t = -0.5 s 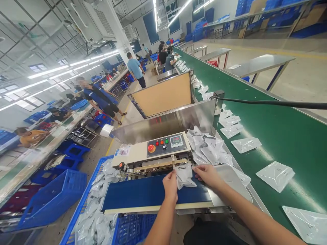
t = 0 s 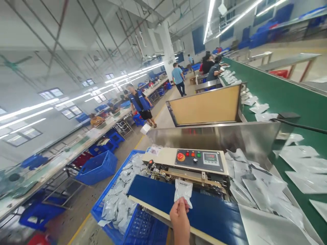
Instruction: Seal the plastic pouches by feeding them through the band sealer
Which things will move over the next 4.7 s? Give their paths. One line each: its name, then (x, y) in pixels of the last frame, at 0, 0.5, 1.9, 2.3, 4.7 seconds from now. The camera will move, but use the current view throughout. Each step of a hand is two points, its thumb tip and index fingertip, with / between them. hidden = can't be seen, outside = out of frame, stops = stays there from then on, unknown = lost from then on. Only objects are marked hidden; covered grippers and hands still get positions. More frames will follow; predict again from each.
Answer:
white plastic pouch: (183, 192) (162, 186) hidden hidden hidden
white plastic pouch: hidden (282, 244) (207, 196) (186, 187) hidden
white plastic pouch: hidden hidden outside hidden (160, 178)
left hand: (183, 196)/(185, 198) (272, 230)/(273, 225) (195, 185)/(195, 186) (202, 197)/(202, 196) (185, 207)/(185, 205)

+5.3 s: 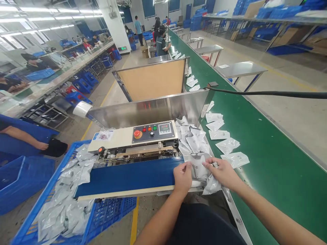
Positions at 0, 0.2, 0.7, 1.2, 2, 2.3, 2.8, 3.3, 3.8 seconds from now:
white plastic pouch: (198, 167) (183, 160) (154, 168) (83, 175) (83, 175) (83, 175) hidden hidden hidden
white plastic pouch: (212, 184) (202, 175) (188, 175) (188, 172) (196, 165) (186, 163) (160, 165) (137, 166) (137, 166)
white plastic pouch: hidden hidden hidden hidden hidden (207, 175) (190, 179) (191, 169) (174, 159)
left hand: (191, 160)/(194, 167) (180, 155)/(182, 162) (162, 162)/(160, 159) (181, 166)/(187, 168) (188, 162)/(191, 170) (179, 154)/(179, 164) (159, 162)/(159, 160) (184, 161)/(189, 168) (170, 154)/(172, 162)
right hand: (203, 161)/(206, 165) (192, 157)/(196, 159) (182, 156)/(183, 157) (189, 164)/(192, 166) (202, 163)/(205, 167) (191, 154)/(195, 158) (179, 156)/(181, 157) (191, 161)/(190, 162) (178, 151)/(182, 155)

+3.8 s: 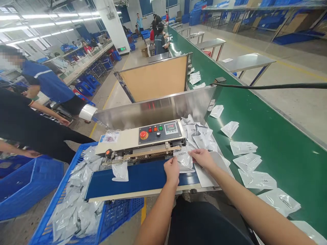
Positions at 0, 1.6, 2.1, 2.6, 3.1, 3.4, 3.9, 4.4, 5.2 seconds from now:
white plastic pouch: (184, 160) (120, 188) hidden hidden hidden hidden hidden hidden hidden
white plastic pouch: hidden hidden hidden (206, 172) (201, 168) (186, 159) (161, 166) stops
white plastic pouch: hidden hidden hidden hidden (216, 182) (201, 168) (197, 168) (192, 168) (175, 164)
white plastic pouch: hidden hidden hidden hidden (230, 194) (211, 170) hidden hidden (199, 175)
left hand: (177, 154)/(179, 162) (181, 193)/(177, 188) (185, 182)/(185, 177) (200, 169)/(203, 167) (194, 161)/(197, 170) (181, 154)/(183, 159) (182, 173)/(176, 164) (186, 161)/(190, 171) (169, 155)/(172, 160)

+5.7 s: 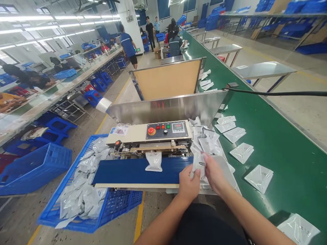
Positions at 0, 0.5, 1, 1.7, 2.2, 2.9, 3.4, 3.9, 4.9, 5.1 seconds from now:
white plastic pouch: (198, 165) (203, 163) (177, 159) (169, 166) hidden hidden hidden hidden hidden hidden
white plastic pouch: hidden hidden hidden outside outside (303, 242) (227, 174) (208, 163) (153, 157) (153, 157)
white plastic pouch: hidden hidden hidden hidden hidden hidden (239, 196) (219, 183) (195, 161) (197, 163)
white plastic pouch: hidden hidden hidden outside outside outside hidden hidden hidden (216, 181)
white plastic pouch: hidden hidden hidden outside outside outside (262, 219) (242, 193) (233, 186) (231, 185)
left hand: (200, 167)/(204, 169) (193, 155)/(195, 163) (169, 153)/(170, 155) (202, 170)/(199, 167) (228, 187)/(224, 184) (208, 184)/(202, 180) (217, 172)/(219, 167) (201, 159)/(204, 163) (198, 168)/(196, 159) (193, 161)/(200, 161)
right hand: (201, 154)/(197, 153) (206, 153)/(211, 155) (193, 155)/(197, 160) outside outside (304, 231)/(311, 240) (243, 179)/(240, 184) (214, 163)/(220, 169) unknown

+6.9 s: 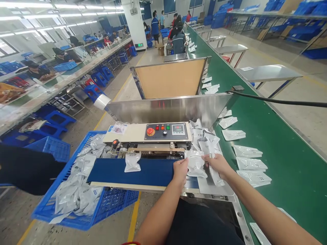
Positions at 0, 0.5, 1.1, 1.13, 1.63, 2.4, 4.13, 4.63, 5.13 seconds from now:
white plastic pouch: (196, 164) (168, 163) (139, 162) (139, 162) (139, 162) hidden hidden hidden hidden
white plastic pouch: (216, 176) (202, 177) (199, 166) (200, 167) (176, 162) hidden hidden hidden hidden
left hand: (190, 155)/(190, 164) (176, 167)/(172, 161) (192, 160)/(194, 163) (191, 159)/(193, 162) (167, 157)/(167, 157) (247, 196)/(238, 188) (256, 222)/(238, 207) (269, 238)/(252, 224) outside/(322, 236)
right hand: (200, 156)/(203, 160) (193, 156)/(193, 159) (205, 161)/(205, 164) (205, 160)/(206, 164) (190, 161)/(190, 164) outside outside outside outside

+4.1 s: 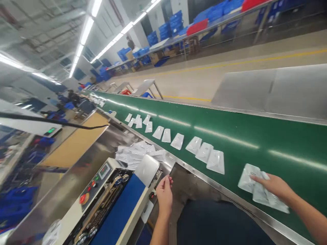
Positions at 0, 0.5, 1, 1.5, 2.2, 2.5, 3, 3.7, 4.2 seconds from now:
bunch of white pouches: (261, 187) (238, 174) (231, 164) outside hidden hidden hidden hidden hidden
pair of white pouches: (199, 148) (199, 148) (216, 153) (227, 156) hidden outside outside hidden hidden
white plastic pouch: (177, 142) (177, 142) (177, 142) (177, 142) (177, 142) (177, 142) (177, 142) (224, 164) (202, 162)
left hand: (170, 176)/(171, 176) (186, 173)/(186, 173) (225, 148)/(210, 138) (234, 152)/(226, 151) outside outside outside (192, 196)/(192, 195) (165, 215)/(168, 213)
right hand: (256, 176)/(261, 182) (229, 166)/(232, 164) (231, 165)/(234, 169) outside unknown

